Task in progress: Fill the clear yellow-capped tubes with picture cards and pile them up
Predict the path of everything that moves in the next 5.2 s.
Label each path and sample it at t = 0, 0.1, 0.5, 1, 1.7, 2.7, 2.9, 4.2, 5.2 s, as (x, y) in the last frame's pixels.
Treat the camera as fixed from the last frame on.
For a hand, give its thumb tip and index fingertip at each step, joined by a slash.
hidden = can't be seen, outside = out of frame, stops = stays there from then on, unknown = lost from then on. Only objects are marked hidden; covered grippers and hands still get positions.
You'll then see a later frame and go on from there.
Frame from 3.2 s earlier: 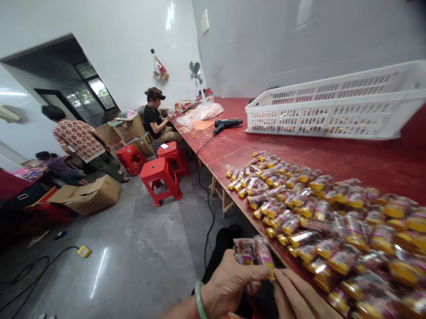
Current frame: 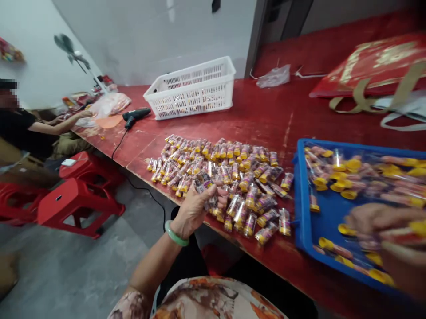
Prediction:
stack of picture cards: (203, 185) (202, 189) (195, 215) (184, 217) (181, 216) (192, 221) (193, 220) (224, 228) (198, 223)
clear yellow-capped tube: hidden hidden hidden (215, 207) (217, 224) (232, 245) (232, 248) (247, 238) (217, 227)
left hand: (219, 185)/(221, 185) (219, 193)/(219, 193) (212, 225)/(213, 219) (197, 221)/(196, 219) (196, 219)/(192, 210) (209, 220)/(205, 216) (211, 220)/(207, 212) (246, 243)/(242, 227) (214, 227)/(215, 222)

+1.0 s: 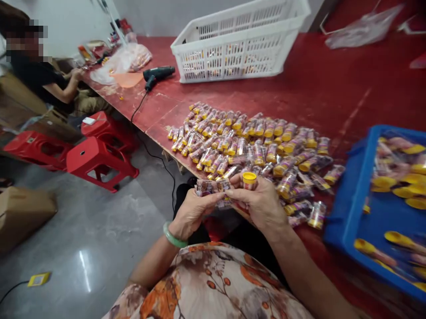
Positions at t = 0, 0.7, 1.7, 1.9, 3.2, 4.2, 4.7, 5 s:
stack of picture cards: (210, 188) (205, 187) (216, 194) (218, 193) (256, 207) (225, 196) (235, 186) (240, 180)
clear yellow-capped tube: (249, 183) (244, 201) (264, 225) (262, 227) (284, 222) (247, 204) hidden hidden
left hand: (225, 194)/(221, 193) (223, 192)/(216, 184) (237, 196)/(230, 191) (241, 197)/(233, 188) (285, 226)/(276, 209) (246, 204)/(244, 199) unknown
right hand: (224, 189)/(230, 184) (241, 209)/(239, 195) (259, 231)/(272, 227) (256, 234)/(269, 230) (288, 241)/(298, 231) (264, 232)/(267, 221) (299, 214)/(298, 211) outside/(422, 229)

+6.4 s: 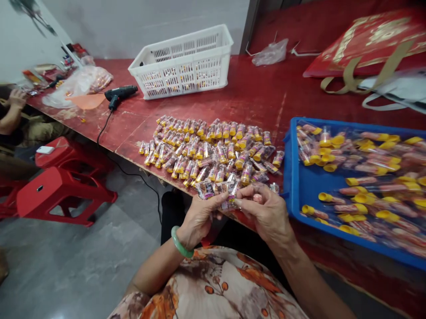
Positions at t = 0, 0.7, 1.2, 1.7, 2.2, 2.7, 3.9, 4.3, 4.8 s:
stack of picture cards: (208, 189) (196, 190) (204, 194) (206, 195) (212, 198) (211, 199) (176, 130) (197, 112) (208, 158)
clear yellow-capped tube: (257, 198) (243, 223) (244, 219) (237, 217) (229, 204) (229, 202) hidden hidden hidden
left hand: (229, 194)/(225, 193) (218, 189)/(216, 194) (222, 194)/(222, 196) (227, 201)/(222, 202) (228, 206)/(225, 207) (229, 207)/(226, 208) (194, 136)/(182, 146) (203, 120)/(195, 118) (215, 143)/(218, 152)
right hand: (234, 198)/(243, 197) (243, 227)/(241, 217) (242, 224)/(244, 217) (233, 222)/(232, 215) (240, 218)/(238, 211) (240, 217)/(237, 210) (260, 225)/(254, 224) (325, 230)/(313, 225) (326, 155)/(336, 158)

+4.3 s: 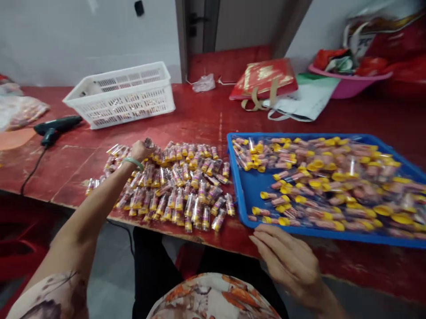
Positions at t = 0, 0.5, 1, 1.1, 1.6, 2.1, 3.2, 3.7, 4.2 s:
stack of picture cards: (148, 144) (158, 194) (140, 224) (142, 229) (140, 249) (131, 251) (127, 269) (141, 266) (146, 265)
clear yellow-capped tube: hidden hidden (240, 215) (197, 227) (165, 231) (190, 253) (159, 268) (159, 260) (163, 259)
left hand: (156, 149)/(147, 150) (162, 178)/(167, 185) (156, 223)/(163, 220) (158, 231)/(164, 229) (157, 249)/(160, 248) (149, 243)/(152, 245) (140, 259)/(150, 259) (155, 263)/(164, 264) (161, 264)/(168, 269)
right hand: (264, 241)/(254, 239) (256, 163)/(262, 165) (225, 213)/(224, 209) (189, 232)/(192, 226) (152, 239)/(162, 228) (190, 248)/(187, 239) (167, 277)/(160, 272) (172, 267)/(165, 266) (177, 269)/(168, 266)

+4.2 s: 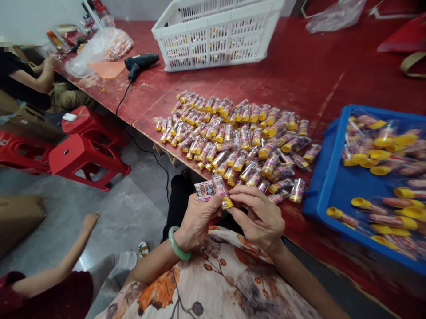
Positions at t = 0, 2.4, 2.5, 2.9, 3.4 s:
stack of picture cards: (205, 190) (188, 184) (186, 193) (181, 194) (175, 195)
left hand: (222, 194)/(220, 202) (202, 182)/(202, 176) (208, 192)/(210, 184) unknown

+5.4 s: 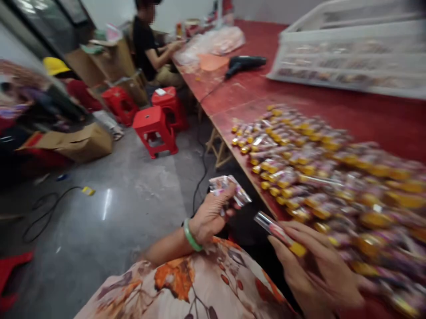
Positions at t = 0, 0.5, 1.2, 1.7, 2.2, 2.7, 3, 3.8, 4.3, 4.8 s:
stack of picture cards: (223, 186) (233, 188) (215, 196) (218, 195) (234, 193) (240, 194) (241, 193) (266, 207) (258, 210) (247, 199)
clear yellow-capped tube: (280, 234) (280, 226) (266, 224) (258, 223) (269, 220) (269, 221) (280, 232) (324, 290) (317, 247) (305, 257)
left hand: (242, 187)/(239, 192) (249, 189)/(245, 196) (235, 198)/(236, 200) (242, 201)/(239, 206) (257, 203)/(248, 206) (262, 209)/(258, 208) (258, 201)/(258, 206) (287, 227)/(272, 228) (284, 230)/(269, 229) (269, 208)/(254, 210)
right hand: (276, 239)/(281, 229) (274, 231)/(285, 226) unknown

